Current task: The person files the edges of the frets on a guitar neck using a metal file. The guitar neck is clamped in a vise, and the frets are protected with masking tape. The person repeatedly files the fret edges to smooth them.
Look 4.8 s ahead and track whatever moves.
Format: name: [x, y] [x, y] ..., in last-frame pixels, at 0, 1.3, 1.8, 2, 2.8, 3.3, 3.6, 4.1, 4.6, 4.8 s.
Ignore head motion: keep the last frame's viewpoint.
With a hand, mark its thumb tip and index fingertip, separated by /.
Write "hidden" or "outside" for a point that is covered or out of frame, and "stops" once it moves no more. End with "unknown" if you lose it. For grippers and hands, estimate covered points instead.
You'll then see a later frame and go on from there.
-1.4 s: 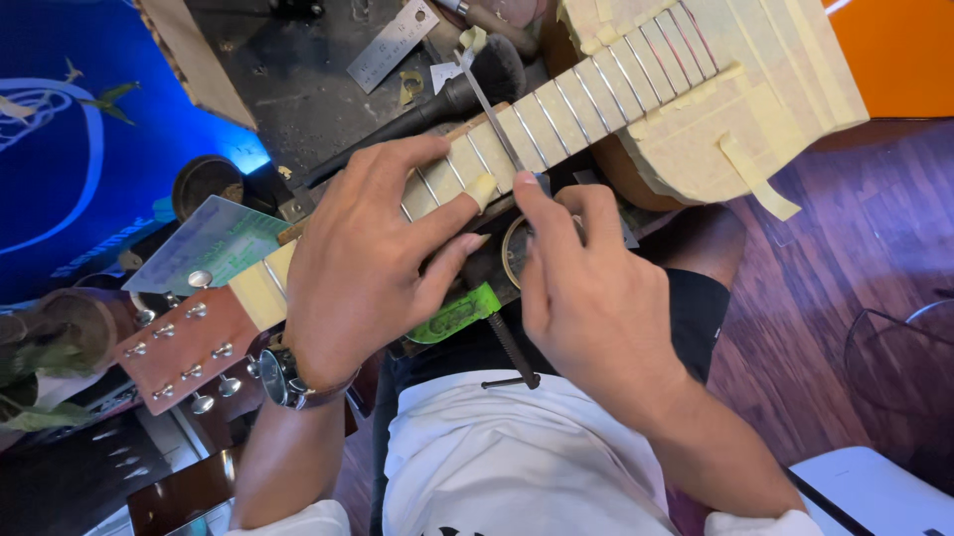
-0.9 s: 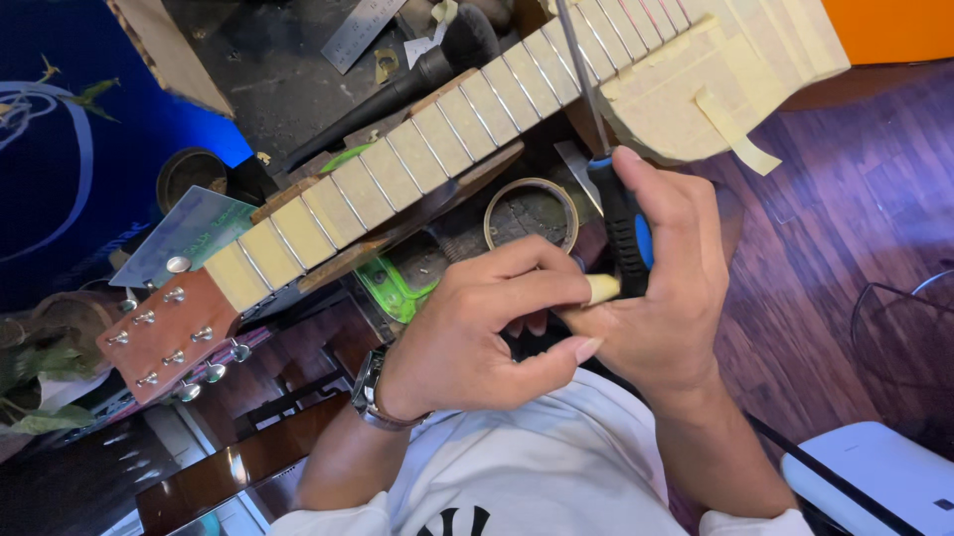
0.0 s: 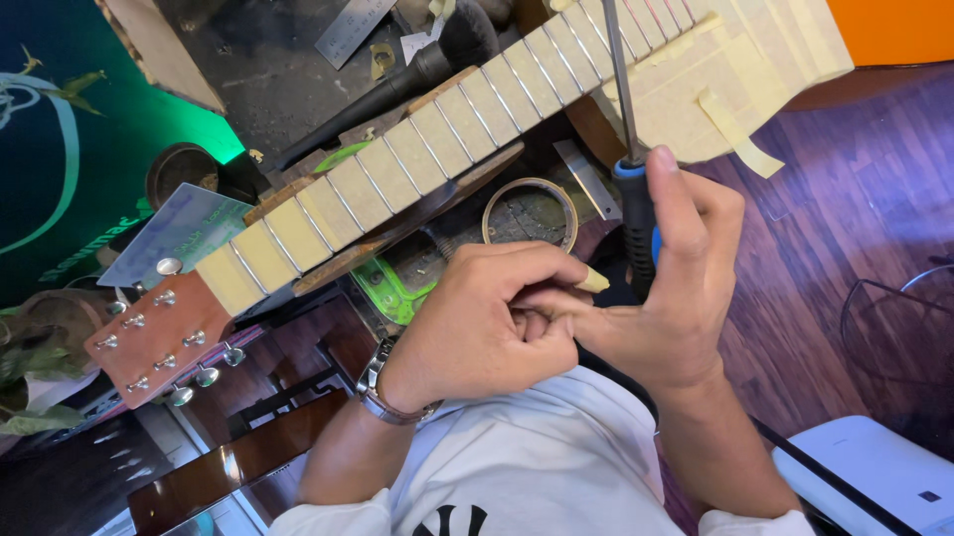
metal file with black and blue handle: [630, 137] [651, 149] [653, 146] [647, 149] [641, 169] [545, 239] [545, 237] [534, 213] [542, 225] [511, 180]
left hand: [549, 332]/[586, 293] [560, 339]/[569, 262] [537, 324]/[560, 257] [573, 332]/[557, 256] [477, 244]/[447, 269] [462, 206]/[453, 171] [423, 186]/[463, 158] [419, 201]/[466, 162] [410, 214]/[458, 165] [413, 215]/[457, 170]
right hand: [540, 252]/[669, 158] [513, 269]/[722, 166] [524, 264]/[721, 163] [523, 280]/[721, 166] [611, 264]/[680, 177] [576, 302]/[578, 247] [574, 312]/[569, 253] [567, 288]/[566, 222] [579, 305]/[571, 239] [540, 267]/[540, 189]

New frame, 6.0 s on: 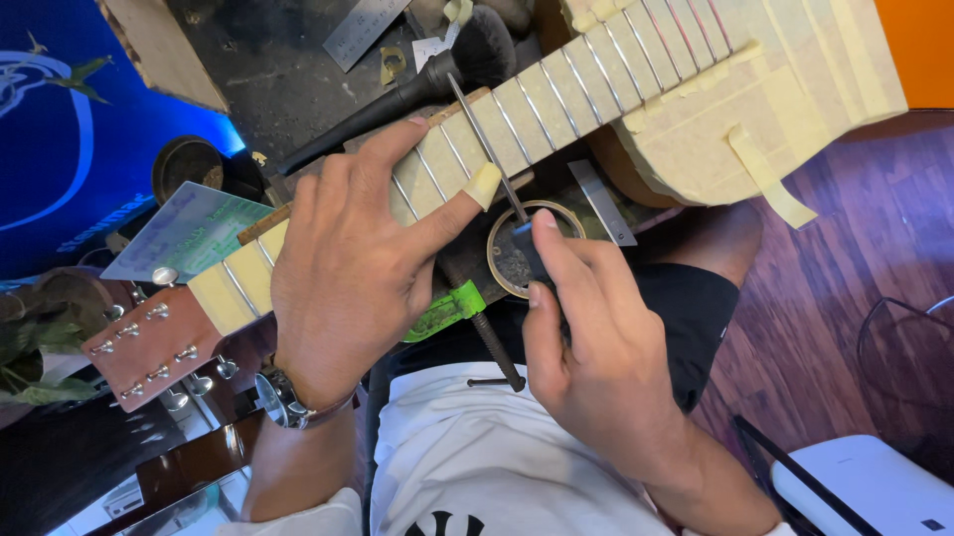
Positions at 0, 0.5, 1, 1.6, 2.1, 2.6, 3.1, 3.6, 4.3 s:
metal file with black and blue handle: [516, 204] [531, 229] [577, 213] [563, 282] [544, 255] [554, 255] [548, 247] [562, 268] [506, 164]
left hand: [403, 246]/[474, 197] [414, 243]/[467, 196] [408, 234]/[464, 201] [405, 230]/[469, 199] [410, 234]/[471, 194] [410, 236]/[465, 196] [407, 238]/[465, 196] [409, 240]/[467, 206] [414, 226]/[469, 204]
right hand: [546, 287]/[545, 220] [557, 319]/[562, 243] [617, 305]/[622, 232] [597, 357]/[593, 307] [581, 333]/[571, 271] [598, 330]/[585, 269] [599, 329]/[588, 256] [613, 356]/[598, 282] [560, 243]/[544, 171]

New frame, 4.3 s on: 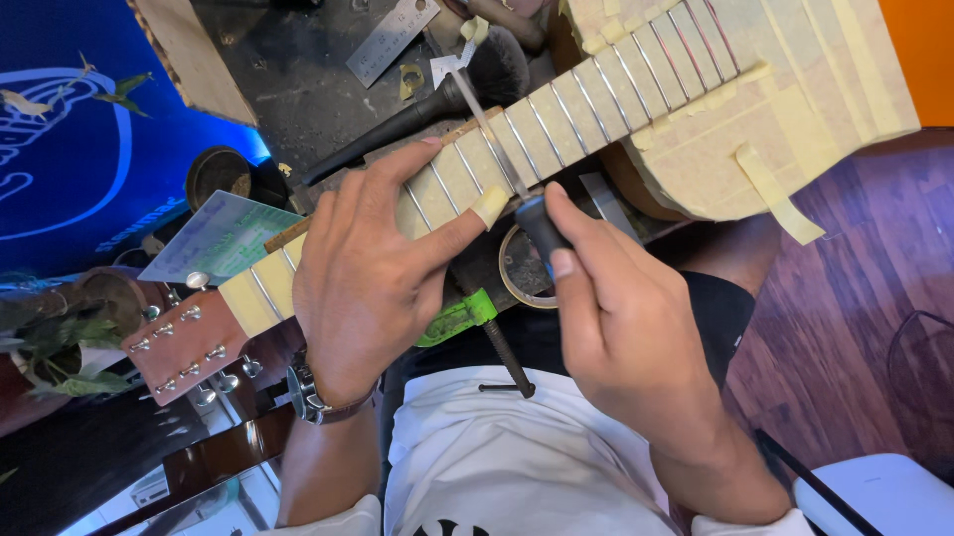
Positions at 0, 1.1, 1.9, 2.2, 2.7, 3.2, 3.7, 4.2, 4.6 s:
metal file with black and blue handle: [517, 182] [556, 274] [566, 292] [515, 199] [537, 200] [557, 289] [551, 273] [536, 237] [526, 220]
left hand: [430, 238]/[482, 218] [417, 242]/[488, 210] [410, 244]/[491, 207] [414, 254]/[484, 212] [439, 230]/[471, 218] [421, 252]/[477, 221] [415, 254]/[484, 212] [424, 252]/[479, 211] [433, 244]/[477, 207]
right hand: [568, 257]/[554, 188] [584, 352]/[582, 293] [610, 371]/[601, 306] [552, 275]/[539, 203] [578, 283]/[569, 211] [577, 361]/[579, 304] [576, 343]/[577, 287] [568, 324]/[538, 264] [561, 299]/[527, 240]

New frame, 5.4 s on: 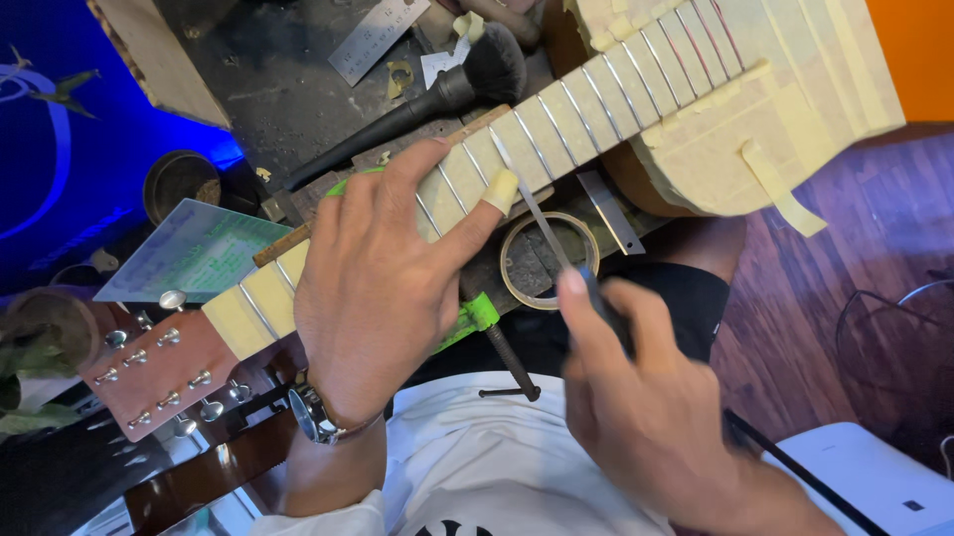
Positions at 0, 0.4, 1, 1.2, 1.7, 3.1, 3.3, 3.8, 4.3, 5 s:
metal file with black and blue handle: [559, 253] [573, 276] [537, 219] [587, 302] [668, 249] [547, 232] [576, 283] [576, 280] [555, 240] [560, 246]
left hand: [436, 254]/[490, 199] [427, 260]/[495, 224] [432, 258]/[486, 216] [431, 263]/[486, 225] [501, 218]/[468, 147] [429, 238]/[498, 202] [451, 222]/[490, 208] [460, 218]/[483, 205] [459, 228]/[487, 206] [430, 230]/[492, 210]
right hand: [594, 354]/[572, 279] [605, 361]/[583, 295] [582, 306]/[545, 242] [619, 375]/[595, 333] [679, 333]/[704, 276] [584, 312]/[570, 247] [624, 364]/[602, 298] [621, 366]/[603, 295] [595, 321]/[576, 252] [604, 330]/[590, 258]

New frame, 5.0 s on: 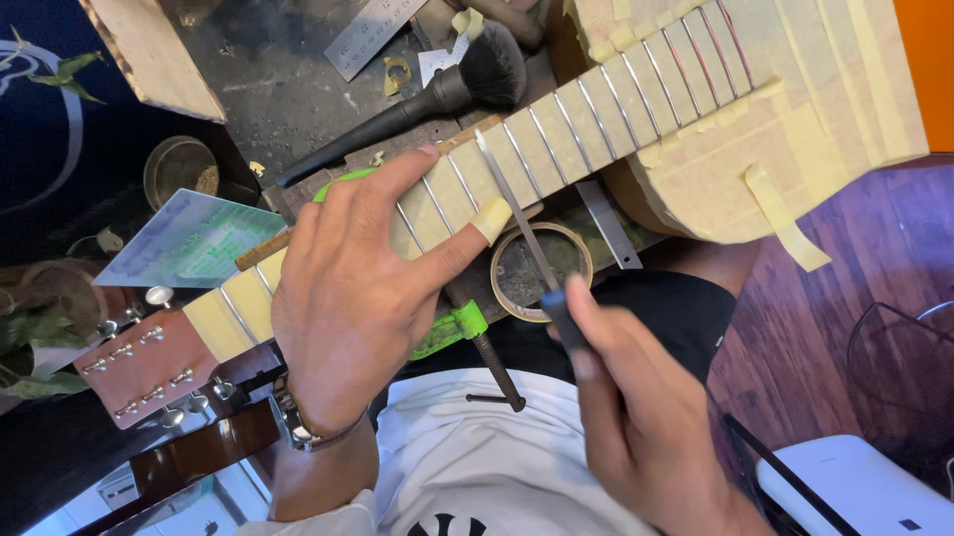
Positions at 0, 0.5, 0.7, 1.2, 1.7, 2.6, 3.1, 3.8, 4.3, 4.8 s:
metal file with black and blue handle: [546, 271] [566, 317] [539, 261] [550, 298] [516, 222] [560, 301] [553, 294] [644, 269] [676, 286] [658, 294]
left hand: [416, 246]/[479, 230] [423, 251]/[480, 227] [421, 264]/[476, 235] [458, 235]/[462, 240] [433, 246]/[473, 229] [430, 259]/[469, 221] [440, 272]/[472, 222] [522, 415]/[512, 380] [582, 461]/[627, 445] [603, 461]/[618, 449]
right hand: [585, 360]/[574, 286] [602, 392]/[595, 333] [573, 345]/[567, 276] [580, 384]/[570, 326] [544, 311]/[528, 245] [582, 390]/[579, 327] [584, 388]/[580, 315] [563, 366]/[696, 293] [596, 388]/[740, 311] [582, 395]/[724, 319]

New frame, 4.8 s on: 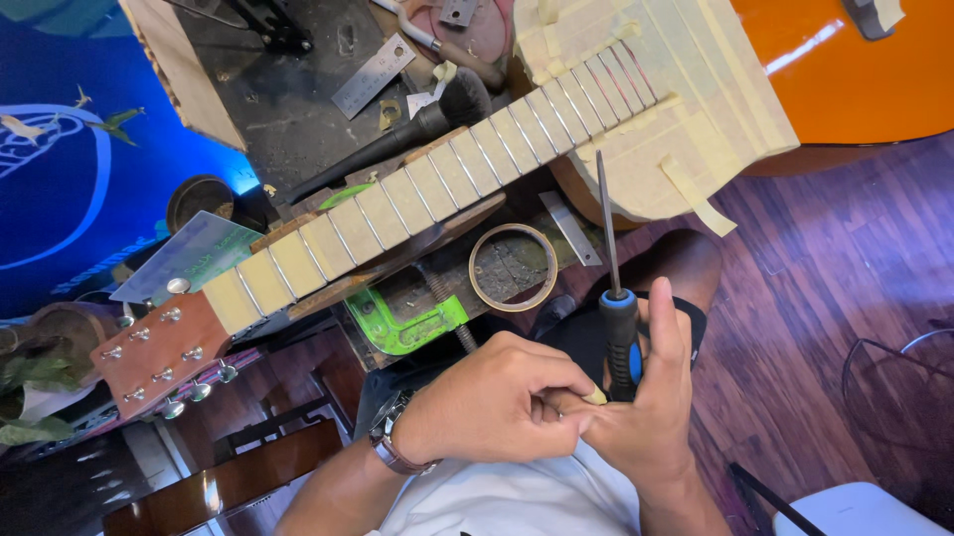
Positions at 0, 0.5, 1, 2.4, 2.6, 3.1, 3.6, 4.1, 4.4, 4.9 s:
metal file with black and blue handle: [616, 277] [596, 283] [602, 281] [472, 216] [521, 295] [468, 213] [494, 263] [526, 309] [483, 237] [508, 279]
left hand: [575, 420]/[589, 410] [551, 422]/[582, 417] [546, 390]/[555, 377] [391, 253]/[426, 214] [397, 242]/[436, 212] [391, 255]/[428, 214] [388, 268]/[427, 225] [392, 238]/[435, 222] [383, 260]/[435, 216] [396, 265]/[438, 213]
right hand: [559, 381]/[670, 288] [554, 386]/[654, 294] [560, 377]/[651, 286] [500, 306]/[479, 232] [548, 386]/[537, 313] [490, 291]/[492, 222] [516, 342]/[514, 268] [550, 379]/[546, 326] [508, 314]/[506, 247] [535, 358]/[532, 291]

